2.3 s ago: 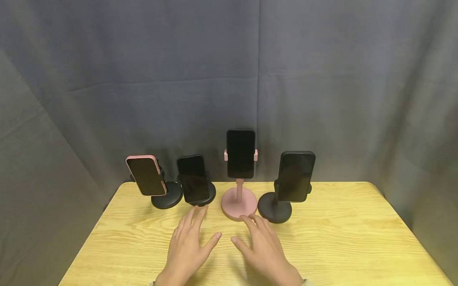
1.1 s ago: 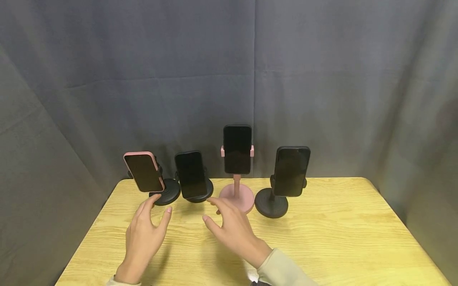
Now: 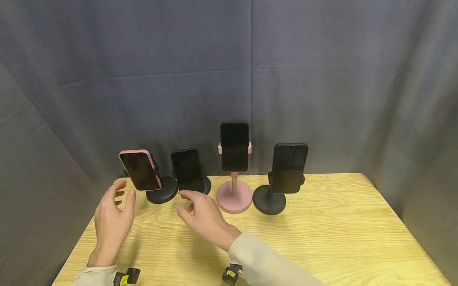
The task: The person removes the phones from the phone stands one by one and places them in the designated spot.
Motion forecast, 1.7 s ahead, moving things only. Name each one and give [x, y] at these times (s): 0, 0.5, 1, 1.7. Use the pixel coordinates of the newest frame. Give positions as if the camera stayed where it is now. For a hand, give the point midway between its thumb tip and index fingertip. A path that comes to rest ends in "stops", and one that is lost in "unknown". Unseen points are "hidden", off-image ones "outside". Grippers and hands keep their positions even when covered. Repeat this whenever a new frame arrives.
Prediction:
black phone stand with round base: [163, 191] [163, 191] [163, 191] [153, 194]
left hand: [136, 183] [131, 177] [128, 170] [131, 166]
right hand: [182, 195] [168, 185] [161, 176] [162, 167]

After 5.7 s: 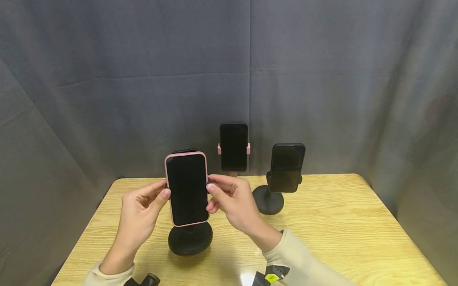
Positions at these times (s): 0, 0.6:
phone in pink case: [188, 189] [210, 192]
black phone stand with round base: [190, 236] [209, 239]
left hand: [175, 183] [196, 186]
right hand: [208, 181] [228, 185]

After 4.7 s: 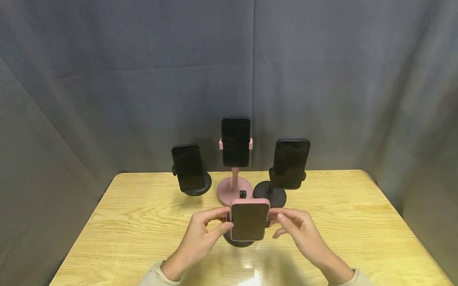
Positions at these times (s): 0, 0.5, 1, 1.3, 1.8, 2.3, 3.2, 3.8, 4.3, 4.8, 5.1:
right hand: [270, 209] [269, 208] [256, 212] [250, 214] [243, 210] [244, 209] [246, 207] stops

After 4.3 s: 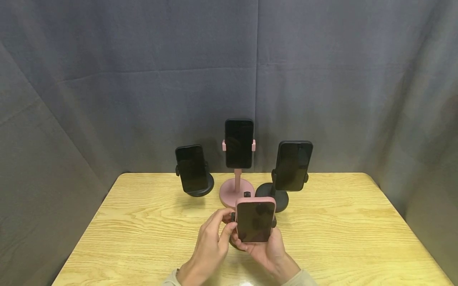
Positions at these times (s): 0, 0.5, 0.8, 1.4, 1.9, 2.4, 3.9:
phone in pink case: [255, 220] [255, 220] [255, 220] [256, 223] [257, 226] [255, 227] [247, 233]
black phone stand with round base: [238, 242] [237, 243] [236, 241] [235, 233] [235, 232] [234, 233] [249, 200]
right hand: [252, 207] [250, 207] [251, 206] [250, 211] [249, 216] [246, 218] [242, 223]

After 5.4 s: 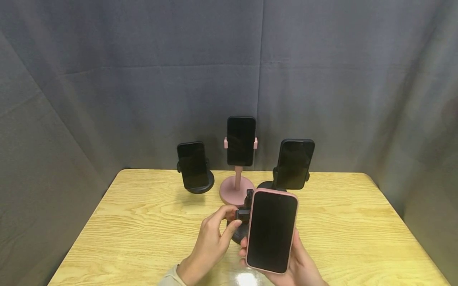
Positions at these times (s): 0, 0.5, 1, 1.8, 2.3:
phone in pink case: [272, 230] [281, 231] [290, 229] [304, 227] [314, 231]
black phone stand with round base: [243, 222] [247, 222] [249, 222] [246, 220] [234, 220]
left hand: [242, 212] [243, 211] [245, 209] [239, 209] [224, 206]
right hand: [273, 214] [292, 217] [297, 213] [311, 213] [318, 215]

